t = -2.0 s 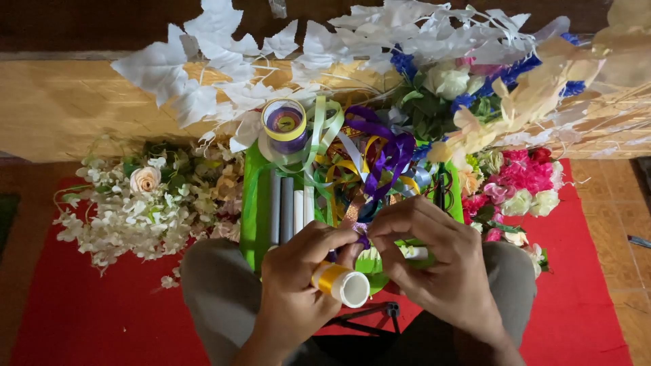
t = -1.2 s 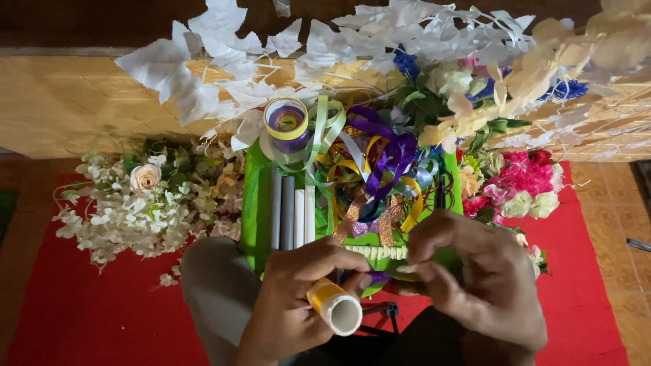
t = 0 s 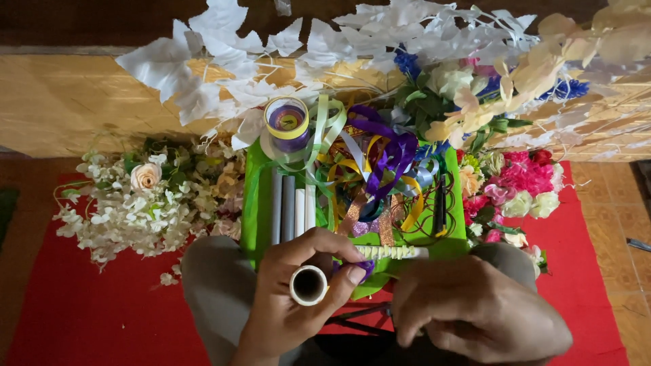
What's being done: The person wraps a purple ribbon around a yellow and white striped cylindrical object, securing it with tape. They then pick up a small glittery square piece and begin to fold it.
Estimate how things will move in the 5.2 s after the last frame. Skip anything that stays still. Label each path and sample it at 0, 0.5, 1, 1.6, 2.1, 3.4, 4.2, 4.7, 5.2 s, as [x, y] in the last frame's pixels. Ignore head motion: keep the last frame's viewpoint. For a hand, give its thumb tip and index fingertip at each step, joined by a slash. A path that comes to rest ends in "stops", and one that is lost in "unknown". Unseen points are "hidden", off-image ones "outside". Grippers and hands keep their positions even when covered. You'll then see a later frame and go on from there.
white tube wrapped in yellow ribbon: [308, 284] [327, 284] [319, 286] [331, 282] [323, 275] [318, 293] [312, 258] [363, 229] [354, 245]
short purple ribbon: [363, 267] [383, 269] [373, 258] [382, 271] [383, 271] [377, 262] [378, 251] [390, 258] [376, 242]
left hand: [363, 272]/[360, 269] [378, 273]/[359, 261] [369, 269]/[366, 250] [379, 285]/[364, 273] [376, 276]/[367, 271] [366, 261]/[360, 264] [368, 266]/[352, 243] [361, 243]/[376, 230] [371, 253]/[382, 236]
right hand: [430, 340]/[406, 345] [369, 314]/[380, 271] [376, 270]/[369, 262] [380, 280]/[382, 270] [386, 283]/[391, 270] [390, 261]/[385, 259] [389, 250]/[384, 244] [406, 252]/[407, 247] [381, 235]/[380, 228]

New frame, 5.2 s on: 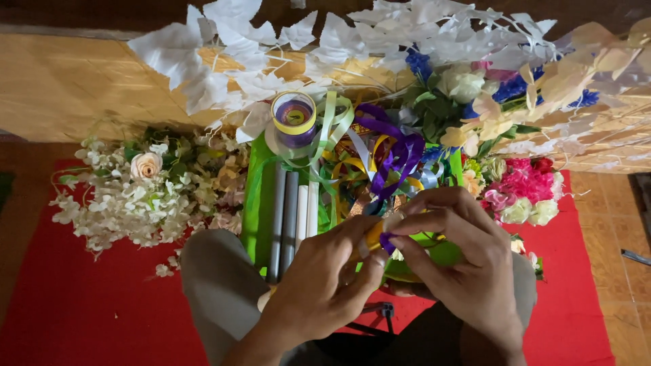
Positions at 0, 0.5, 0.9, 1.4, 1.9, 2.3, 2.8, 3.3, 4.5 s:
white tube wrapped in yellow ribbon: [364, 244] [315, 258] [316, 264] [316, 262] [318, 264] [309, 249] [241, 290] [261, 270] [274, 261]
short purple ribbon: [388, 242] [387, 237] [395, 245] [394, 248] [406, 256] [391, 240] [314, 256] [315, 265] [319, 264]
left hand: [383, 253]/[393, 236] [382, 247]/[373, 235] [390, 257]/[376, 230] [383, 258]/[376, 233] [398, 262]/[378, 232] [382, 245]/[366, 217] [253, 288]/[250, 270] [283, 276]/[272, 248] [297, 266]/[285, 243]
right hand: [392, 235]/[392, 228] [399, 237]/[393, 214] [401, 243]/[395, 230] [413, 256]/[394, 234] [412, 256]/[415, 234] [402, 244]/[411, 211] [346, 252]/[346, 241] [348, 255]/[348, 246] [356, 225]/[352, 228]

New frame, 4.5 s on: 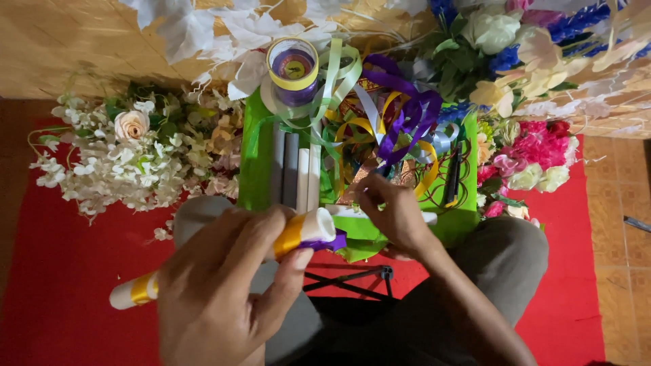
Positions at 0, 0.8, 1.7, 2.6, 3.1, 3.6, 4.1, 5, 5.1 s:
white tube wrapped in yellow ribbon: [273, 239] [290, 251] [295, 250] [289, 252] [289, 255] [289, 254] [292, 255] [295, 260] [295, 260]
short purple ribbon: [325, 243] [392, 252] [398, 249] [393, 238] [392, 236] [394, 233] stops
small pale yellow tape piece: [355, 206] [425, 248] [406, 256] [408, 251] [405, 245] [403, 253] [408, 253] [403, 241] [403, 241]
left hand: [300, 245]/[285, 217] [378, 260]/[370, 239] [383, 258]/[368, 241] [381, 244]/[367, 237] [378, 241]/[370, 232] [382, 239]/[364, 227] [380, 242]/[368, 226] [390, 239]/[374, 221] [389, 238]/[373, 224]
right hand: [361, 193]/[357, 195] [447, 255]/[437, 245] [413, 259]/[415, 235] [428, 253]/[411, 248] [422, 247]/[396, 229] [426, 252]/[407, 246] [422, 250]/[412, 230] [419, 240]/[416, 215] [415, 239]/[417, 214]

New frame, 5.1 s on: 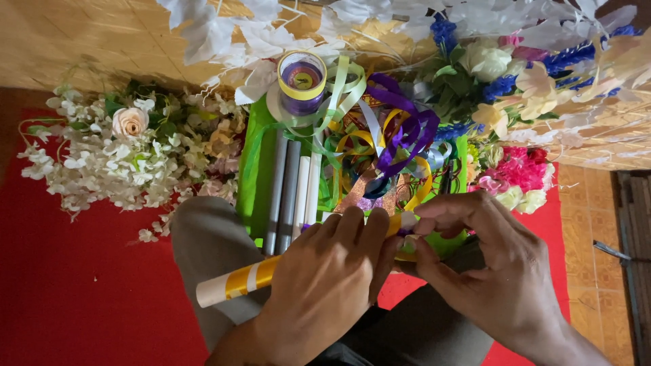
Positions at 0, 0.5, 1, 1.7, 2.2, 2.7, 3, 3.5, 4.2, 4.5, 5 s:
white tube wrapped in yellow ribbon: [306, 257] [308, 257] [311, 256] [329, 237] [346, 201] [360, 178] [358, 183] [358, 184] [365, 187] [362, 191] [364, 192]
small pale yellow tape piece: [410, 243] [413, 234] [420, 230] [427, 225] [444, 187] [461, 166] [460, 170] [458, 169] [455, 175] [454, 178] [461, 176]
left hand: [397, 240]/[382, 226] [398, 237]/[383, 226] [399, 239]/[382, 229] [411, 233]/[406, 211] [442, 198]/[424, 182] [450, 186]/[435, 149] [448, 190]/[432, 161] [453, 191]/[429, 167] [452, 190]/[437, 161] [450, 192]/[429, 165] [456, 201]/[434, 168]
right hand: [420, 242]/[425, 218] [423, 233]/[422, 213] [424, 238]/[423, 212] [438, 232]/[449, 211] [455, 204]/[475, 175] [468, 172]/[509, 168] [467, 178]/[511, 178] [468, 172]/[511, 183] [466, 161]/[511, 177] [518, 180]/[497, 172] [464, 173]/[455, 191]

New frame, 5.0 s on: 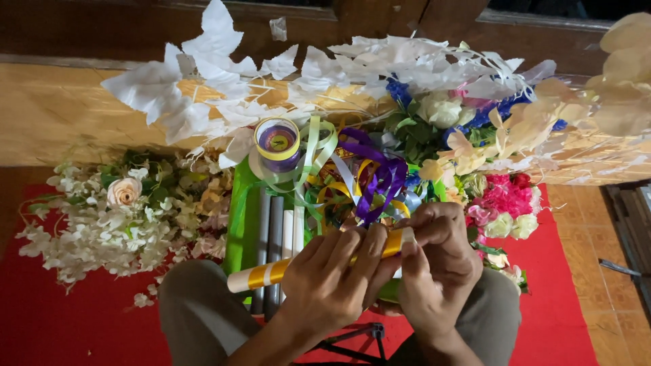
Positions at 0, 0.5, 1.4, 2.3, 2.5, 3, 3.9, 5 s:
white tube wrapped in yellow ribbon: [320, 260] [317, 261] [317, 261] [342, 241] [340, 238] [344, 230] [341, 244] [323, 276]
short purple ribbon: hidden hidden hidden [337, 263] [369, 255] [407, 249] [404, 271] [373, 278]
small pale yellow tape piece: [408, 237] [401, 240] hidden [373, 230] [369, 228] [379, 236] [395, 248] [440, 251]
left hand: [404, 263]/[383, 231] [397, 255]/[376, 225] [398, 254]/[376, 229] [371, 244]/[362, 223] [364, 241]/[359, 217] [347, 237]/[345, 256] [382, 251]/[358, 223] [369, 274]/[358, 276]
right hand: [409, 236]/[406, 251] [419, 244]/[398, 248] [401, 232]/[397, 243] [391, 244]/[408, 212] [372, 249]/[379, 241] [409, 249]/[406, 245] [403, 243]/[405, 239] [458, 250]/[452, 245]

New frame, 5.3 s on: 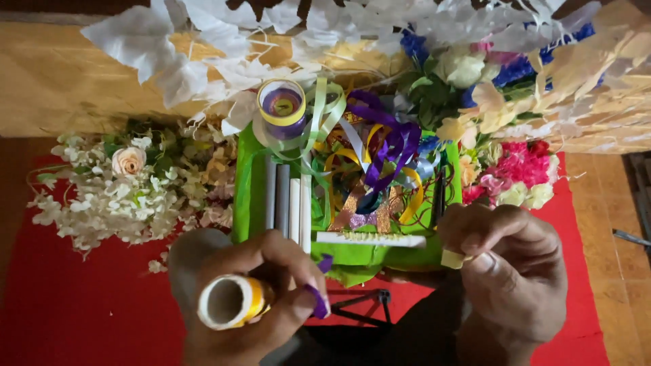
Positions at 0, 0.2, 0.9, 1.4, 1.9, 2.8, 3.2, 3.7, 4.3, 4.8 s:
white tube wrapped in yellow ribbon: [238, 301] [273, 291] [325, 277] [333, 275] [337, 276] [311, 256] [311, 259] [324, 261] [307, 272] [298, 272]
short purple ribbon: [317, 299] [339, 298] [369, 263] [378, 262] [367, 257] [348, 248] [351, 247] [371, 239] [379, 276] [373, 268]
small pale yellow tape piece: [453, 259] [434, 272] [387, 281] hidden hidden [381, 256] [382, 246] [386, 241] hidden hidden
left hand: [320, 291]/[311, 287] [336, 295]/[330, 294] [367, 270]/[349, 266] [373, 272]/[359, 259] [376, 274]/[364, 259] [366, 250]/[360, 250] [362, 246]/[362, 249] [368, 248]/[360, 246] [366, 266]/[362, 247] [390, 284]/[361, 244]
right hand: [479, 261]/[479, 252] [452, 278]/[457, 269] [394, 278]/[386, 258] [388, 271]/[386, 249] [379, 266]/[375, 246] [399, 266]/[377, 243] [381, 251]/[379, 249] [387, 245]/[379, 248] [394, 270]/[398, 256] [393, 260]/[384, 250]

